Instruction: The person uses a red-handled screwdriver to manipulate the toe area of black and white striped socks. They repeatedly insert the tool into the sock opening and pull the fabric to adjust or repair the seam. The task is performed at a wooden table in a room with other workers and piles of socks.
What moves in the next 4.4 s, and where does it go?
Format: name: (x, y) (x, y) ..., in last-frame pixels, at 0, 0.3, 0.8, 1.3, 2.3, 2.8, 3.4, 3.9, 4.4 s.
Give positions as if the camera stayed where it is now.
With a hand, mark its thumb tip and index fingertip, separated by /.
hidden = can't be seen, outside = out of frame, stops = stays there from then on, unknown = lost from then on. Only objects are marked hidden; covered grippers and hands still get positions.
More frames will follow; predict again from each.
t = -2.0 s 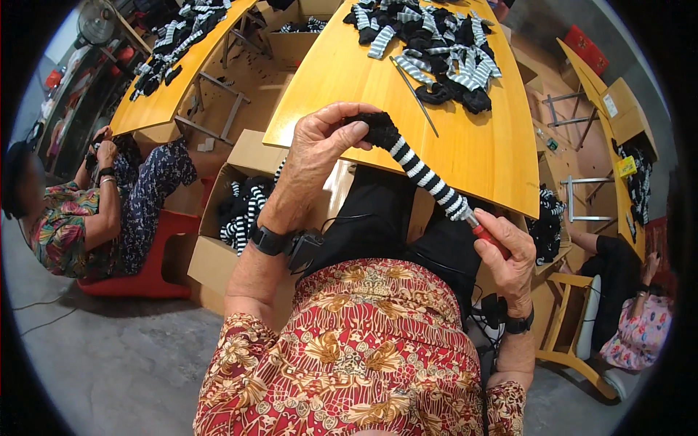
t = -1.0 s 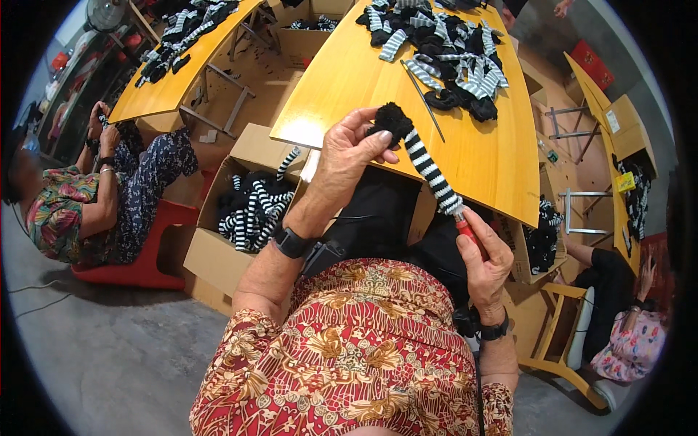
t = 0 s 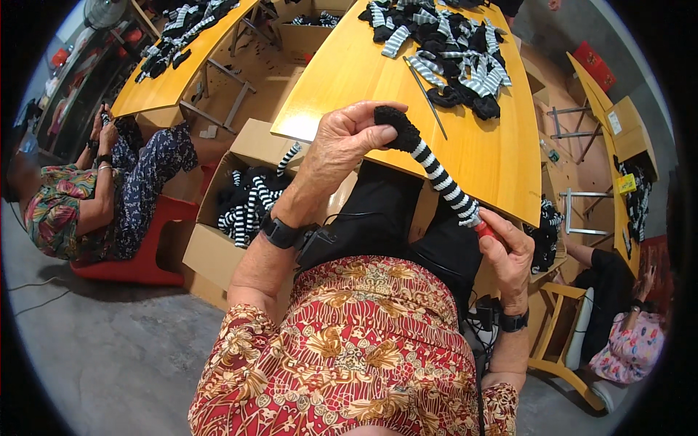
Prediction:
red-handled screwdriver: (483, 230) (471, 233) (448, 242) (450, 243) (464, 232) (461, 230) (464, 238) (469, 242) (478, 225)
striped sock with black foot: (429, 162) (429, 159) (399, 171) (416, 165) (423, 162) (418, 157) (442, 157) (428, 155) (451, 149)
left hand: (394, 131)/(403, 112) (403, 137)/(411, 124) (371, 125)/(384, 121) (385, 124)/(397, 115) (393, 136)/(401, 127) (373, 121)/(383, 111) (423, 128)/(423, 121) (399, 106)/(403, 102) (423, 107)/(432, 100)
right hand: (483, 243)/(484, 212) (466, 239)/(473, 211) (449, 249)/(445, 207) (451, 252)/(450, 214) (463, 237)/(458, 202) (459, 235)/(461, 200) (459, 239)/(470, 205) (465, 243)/(470, 204) (472, 229)/(483, 193)

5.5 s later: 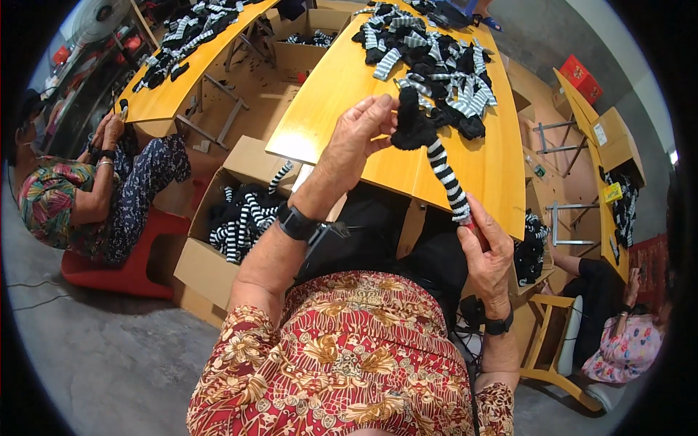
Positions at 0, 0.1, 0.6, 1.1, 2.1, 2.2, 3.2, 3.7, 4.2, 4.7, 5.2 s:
red-handled screwdriver: (470, 227) (468, 233) (459, 244) (469, 241) (462, 234) (462, 234) (468, 239) (434, 165) (440, 148) stops
striped sock with black foot: (436, 155) (432, 162) (409, 178) (416, 181) (420, 165) (422, 166) (380, 133) (367, 150) (391, 171) (405, 184) (437, 161)
left hand: (387, 103)/(397, 107) (386, 101)/(396, 103) (403, 113)/(404, 115) (400, 143)/(403, 148) (408, 126)/(416, 118) (413, 128)/(424, 122) (368, 102)/(376, 101) (360, 116)/(379, 118) (397, 138)/(412, 145) (421, 167)/(428, 171) (393, 217)/(399, 220)
right hand: (465, 230)/(471, 196) (463, 235)/(469, 201) (465, 252)/(462, 218) (464, 249)/(463, 216) (456, 245)/(462, 215) (454, 245)/(460, 215) (466, 251)/(468, 223) (437, 174)/(438, 168) (416, 142)/(416, 139) (422, 151)/(423, 154) (460, 136)/(459, 139)

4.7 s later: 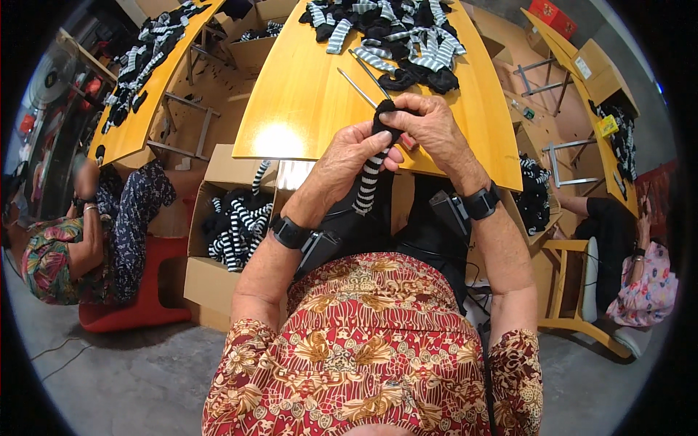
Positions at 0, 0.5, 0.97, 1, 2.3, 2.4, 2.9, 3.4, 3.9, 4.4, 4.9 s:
striped sock with black foot: (376, 156) (408, 123) (371, 142) (369, 142) (219, 210) (225, 215) hidden hidden hidden hidden hidden
inside-out striped sock with black foot: hidden hidden hidden hidden (431, 59) (432, 65) (440, 58) (393, 104) (392, 143) (361, 158) (380, 160)
left hand: (388, 134)/(398, 137) (371, 194)/(380, 194) (372, 154)/(377, 146) (368, 151)/(374, 147) (212, 197)/(215, 197) (221, 204)/(222, 201) (240, 186)/(241, 180) (376, 135)/(355, 94) (385, 156)/(388, 149) (358, 156)/(361, 151) (357, 159)/(345, 149)
right hand: (387, 117)/(389, 119) (427, 91)/(427, 95) (390, 134)/(383, 123) (393, 135)/(385, 122) (428, 84)/(421, 71) (433, 89)/(428, 81) (452, 49)/(448, 46) (411, 55)/(408, 51) (427, 97)/(417, 87) (408, 202)/(402, 189) (413, 194)/(411, 193)

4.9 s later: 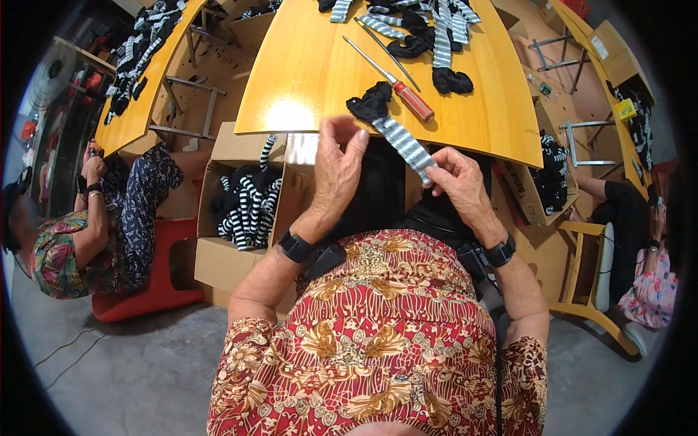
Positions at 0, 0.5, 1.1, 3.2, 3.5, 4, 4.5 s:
inside-out striped sock with black foot: (393, 131) (401, 137) (412, 97) (427, 124) (435, 120) (436, 123) (433, 128)
left hand: (367, 129)/(354, 119) (391, 123)/(384, 100) (366, 126)/(371, 120) (394, 147)/(398, 143) (405, 148)/(403, 143) (407, 134)/(404, 136) (423, 133)/(428, 134)
right hand: (428, 168)/(427, 166) (433, 169)/(432, 169) (384, 137)/(384, 122) (411, 153)/(406, 149) (419, 149)/(417, 144) (430, 145)/(435, 141) (441, 135)/(446, 137)

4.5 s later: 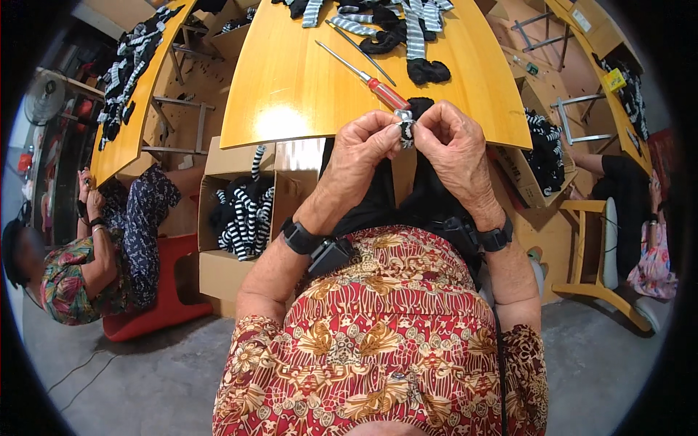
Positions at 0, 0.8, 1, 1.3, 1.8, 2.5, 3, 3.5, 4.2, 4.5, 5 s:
inside-out striped sock with black foot: (406, 122) (419, 112) (418, 112) (422, 111) (428, 120) (416, 119) (411, 122) (415, 135) (413, 130) (412, 130) (404, 133)
left hand: (397, 128)/(403, 129) (412, 138)/(406, 136) (404, 137)/(401, 133) (402, 146)/(399, 140) (400, 135)/(402, 133) (413, 138)/(411, 141) (401, 120)/(398, 124) (407, 129)/(408, 131) (407, 127)/(403, 130) (400, 126)/(397, 132) (400, 122)/(398, 130)
right hand: (417, 128)/(423, 130) (418, 135)/(423, 132) (418, 137)/(422, 134) (416, 144)/(421, 140) (417, 142)/(416, 143) (429, 132)/(427, 133) (424, 130)/(425, 131) (428, 134)/(425, 136) (429, 126)/(430, 129) (426, 124)/(428, 128) (422, 127)/(423, 130)

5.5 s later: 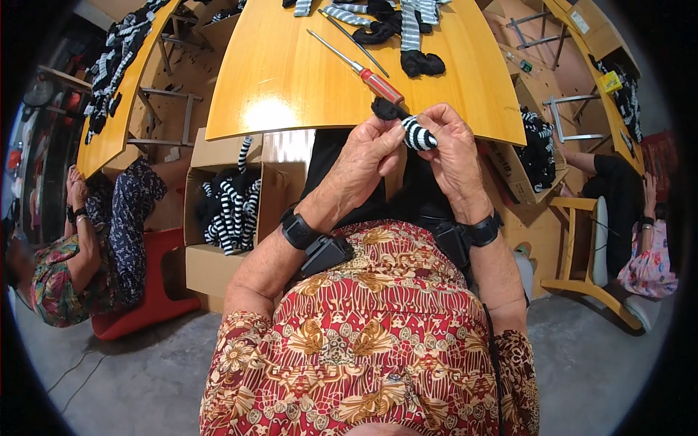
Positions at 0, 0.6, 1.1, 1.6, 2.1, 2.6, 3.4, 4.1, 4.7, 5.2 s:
inside-out striped sock with black foot: (411, 130) (394, 124) (399, 133) (400, 136) (403, 147) (392, 132) (402, 123) (405, 130) (409, 123) (411, 130)
left hand: (404, 125)/(404, 128) (391, 120)/(387, 119) (395, 126)/(393, 125) (387, 123)/(387, 122) (399, 147)/(397, 138) (378, 122)/(379, 124) (390, 113)/(388, 115) (400, 125)/(396, 122) (395, 118)/(391, 119) (400, 121)/(411, 117)
right hand: (424, 115)/(424, 117) (412, 125)/(415, 128) (414, 138)/(412, 134) (413, 134)/(411, 132) (419, 139)/(415, 137) (413, 140)/(405, 132) (420, 125)/(418, 132) (422, 132)/(423, 133) (421, 116)/(423, 119) (420, 114)/(425, 119)

